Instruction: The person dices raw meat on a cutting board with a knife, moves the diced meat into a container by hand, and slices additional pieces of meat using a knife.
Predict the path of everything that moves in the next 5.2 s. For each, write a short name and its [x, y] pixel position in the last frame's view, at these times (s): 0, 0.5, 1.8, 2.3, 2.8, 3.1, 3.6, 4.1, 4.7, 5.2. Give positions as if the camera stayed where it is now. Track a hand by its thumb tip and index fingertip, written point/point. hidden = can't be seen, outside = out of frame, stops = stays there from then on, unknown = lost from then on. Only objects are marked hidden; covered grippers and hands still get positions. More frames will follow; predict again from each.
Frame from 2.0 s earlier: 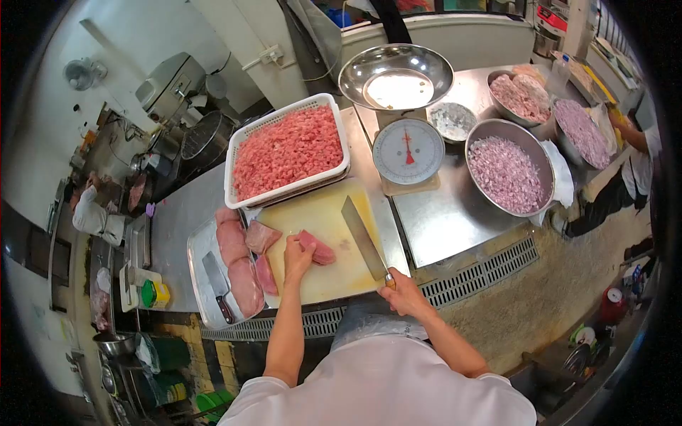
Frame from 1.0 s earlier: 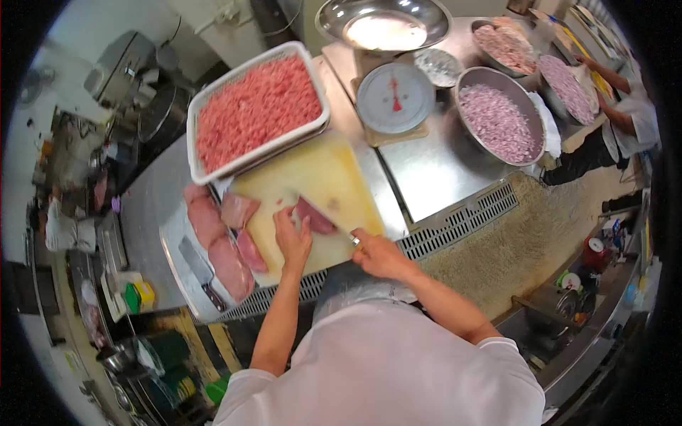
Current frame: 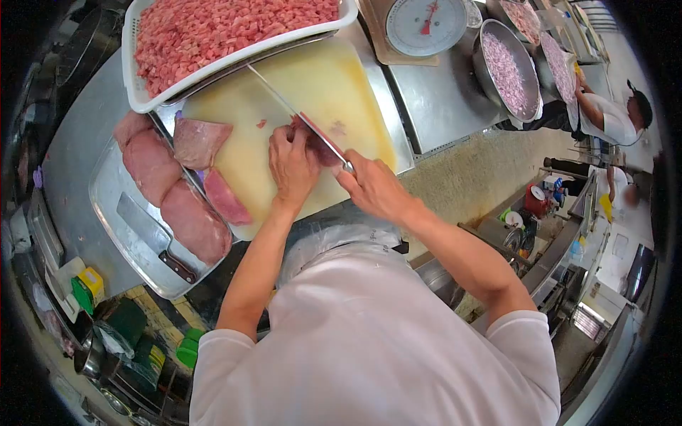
large cleaver with light wooden handle: [306, 121] [321, 139] [309, 133] [286, 125] [317, 154] [288, 133] [327, 111] [364, 115] [396, 95] [344, 147]
piece of raw red meat: [320, 142] [320, 141] [322, 138] [322, 134] [321, 136] [321, 135] [325, 135] [358, 128] [332, 117] [344, 120]
left hand: [307, 149]/[306, 126] [305, 148]/[304, 133] [300, 151]/[302, 138] [302, 150]/[302, 146] [297, 156]/[300, 152] [299, 154]/[299, 153] [303, 147]/[297, 141] [344, 115]/[318, 94] [383, 150]/[384, 139] [215, 184]/[206, 177]
right hand: [338, 173]/[348, 165] [351, 190]/[359, 179] [346, 182]/[358, 175] [324, 169]/[333, 162] [359, 207]/[373, 206] [325, 179]/[334, 172] [371, 159]/[378, 152] [387, 167]/[388, 156] [423, 146]/[417, 139] [394, 188]/[387, 182]

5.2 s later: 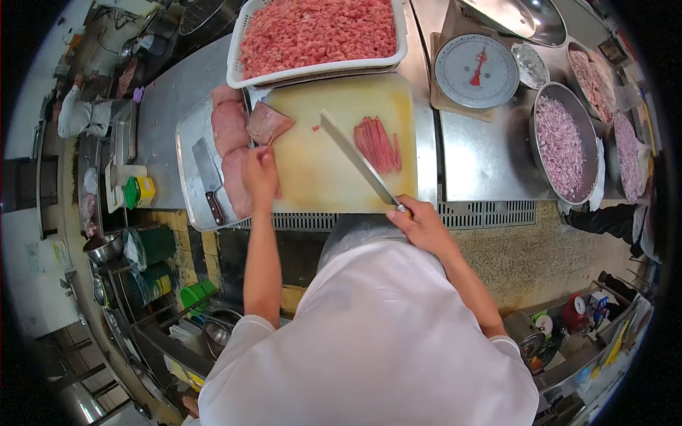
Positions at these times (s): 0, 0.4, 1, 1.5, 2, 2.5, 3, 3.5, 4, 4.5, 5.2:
large cleaver with light wooden handle: [361, 163] [348, 147] [358, 150] [360, 160] [351, 152] [344, 154] [346, 153] [340, 156] [339, 163] [343, 138] [404, 186]
wedge-shaped slice of raw red meat: [273, 174] [270, 172] [354, 158] [357, 163] [355, 158] [354, 155] [353, 152] [350, 151] [350, 151] [344, 151] [361, 137]
left hand: [266, 158]/[262, 150] [266, 165]/[259, 163] [347, 158]/[336, 143] [345, 155]/[349, 142] [341, 152]/[345, 138] [339, 152]/[342, 141] [339, 148]/[340, 140] [337, 152]/[339, 145] [332, 159]/[334, 153] [336, 154]/[334, 151] [365, 131]/[356, 110]
right hand: [390, 212]/[392, 207] [372, 197]/[377, 202] [373, 199]/[382, 196] [374, 213]/[386, 212] [364, 202]/[380, 208] [355, 206]/[372, 205] [358, 203]/[369, 202] [353, 205]/[367, 203] [350, 213]/[366, 214] [353, 193]/[366, 194] [413, 221]/[399, 230]

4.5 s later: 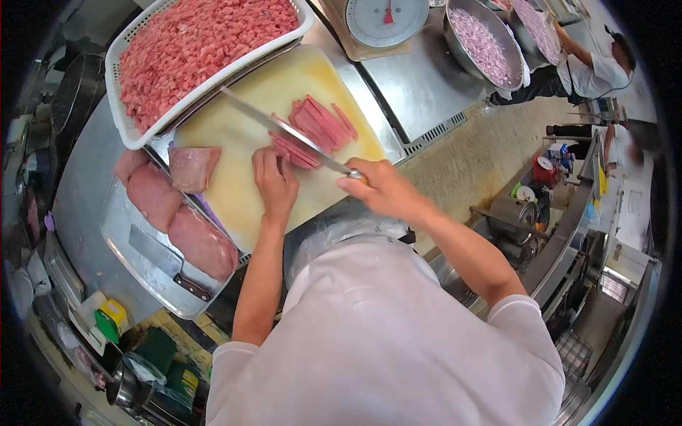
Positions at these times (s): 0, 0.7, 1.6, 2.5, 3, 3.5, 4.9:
large cleaver with light wooden handle: [294, 134] [368, 149] [389, 132] [300, 149] [350, 131] [347, 130] [301, 116]
piece of raw red meat: [324, 124] [329, 121] [289, 134] [284, 124] [296, 140] [296, 139] [303, 135]
wedge-shaped slice of raw red meat: [293, 148] [302, 124] hidden hidden hidden hidden hidden
left hand: [286, 156]/[282, 154] [305, 116]/[282, 100] [314, 141]/[267, 142] [295, 138]/[275, 105] [304, 156]/[293, 122] [306, 143]/[280, 121] [296, 132]/[293, 127]
right hand: [341, 183]/[348, 178] [397, 176]/[385, 192] [424, 179]/[422, 183] [276, 215]/[280, 195] [381, 186]/[379, 165] [383, 179]/[385, 171] [345, 151]/[349, 152]

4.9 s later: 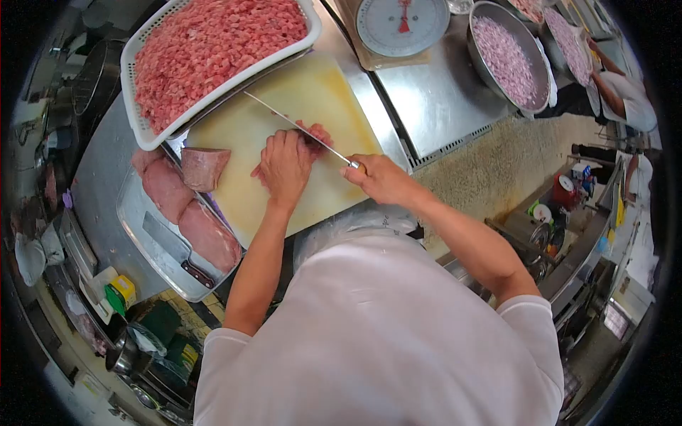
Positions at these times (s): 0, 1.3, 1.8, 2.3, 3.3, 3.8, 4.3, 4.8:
large cleaver with light wooden handle: [304, 130] [296, 137] [314, 151] [295, 141] [303, 144] [283, 142] [274, 142] [273, 141]
piece of raw red meat: [308, 146] [308, 159] [297, 157] [304, 153] [300, 161] [301, 160] [300, 161] [295, 164]
left hand: [299, 144]/[298, 139] [300, 150]/[288, 136] [298, 172]/[274, 147] [290, 152]/[284, 141] [288, 150]/[285, 145] [283, 153]/[281, 148] [281, 155]/[280, 150] [287, 157]/[274, 149]
right hand: [343, 170]/[351, 168] [327, 178]/[338, 186] [365, 199]/[371, 195] [332, 179]/[346, 185] [335, 189]/[347, 197] [318, 180]/[333, 188] [311, 179]/[328, 186] [310, 175]/[321, 169]

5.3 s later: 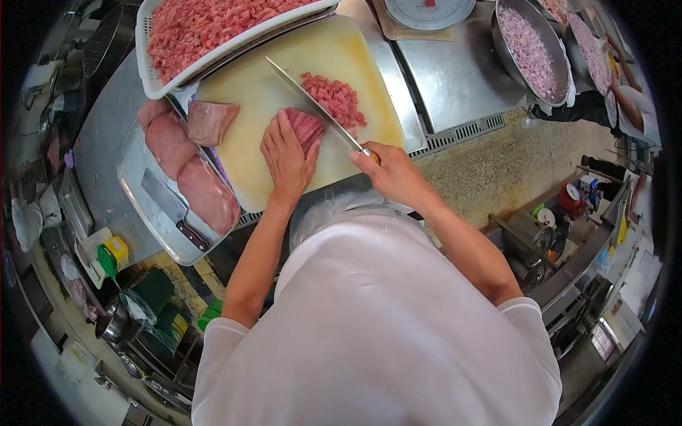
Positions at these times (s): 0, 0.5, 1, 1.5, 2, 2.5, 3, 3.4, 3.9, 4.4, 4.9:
large cleaver with light wooden handle: [319, 109] [301, 103] [292, 104] [293, 102] [318, 110] [299, 103] [301, 106] [290, 104] [293, 106] [310, 115] [293, 104]
left hand: [317, 142]/[280, 110] [295, 114]/[292, 106] [296, 117]/[291, 106] [297, 110]/[289, 103] [306, 122]/[303, 115] [300, 119]/[300, 115] [297, 124]/[295, 118] [295, 122]/[295, 118] [305, 131]/[289, 113] [316, 135]/[284, 112] [291, 115]/[287, 110]
right hand: [353, 156]/[361, 158] [331, 154]/[341, 159] [316, 151]/[329, 154] [314, 149]/[326, 161] [353, 164]/[367, 176] [332, 148]/[345, 157] [337, 146]/[349, 159] [324, 145]/[337, 156] [328, 144]/[340, 145] [355, 169]/[363, 163] [327, 148]/[339, 151]

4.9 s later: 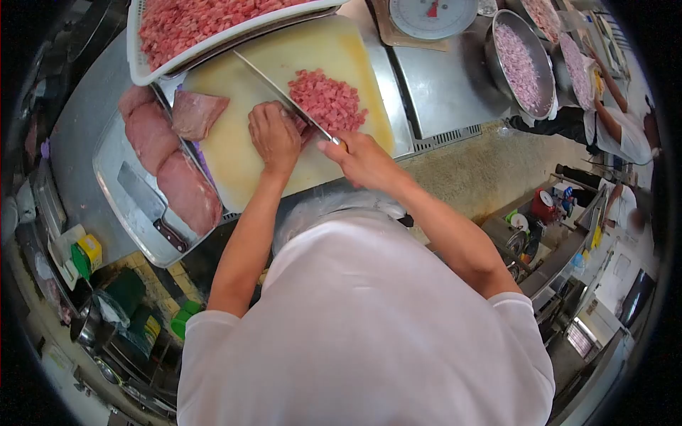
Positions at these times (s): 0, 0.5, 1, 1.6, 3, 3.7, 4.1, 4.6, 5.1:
large cleaver with light wooden handle: [290, 101] [288, 103] [299, 106] [288, 102] [281, 117] [280, 136] [272, 133] [268, 133] [263, 124]
left hand: [284, 112]/[280, 107] [286, 115]/[281, 104] [293, 116]/[291, 109] [290, 122]/[288, 116] [283, 136]/[279, 128] [274, 139]/[270, 130] [269, 142]/[268, 134] [265, 144]/[268, 136] [267, 149]/[268, 141]
right hand: [322, 148]/[331, 152] [321, 151]/[336, 166] [327, 152]/[339, 163] [320, 143]/[331, 154] [308, 166]/[320, 161] [310, 183]/[325, 184] [303, 185]/[317, 186] [295, 180]/[307, 175] [282, 176]/[298, 181]

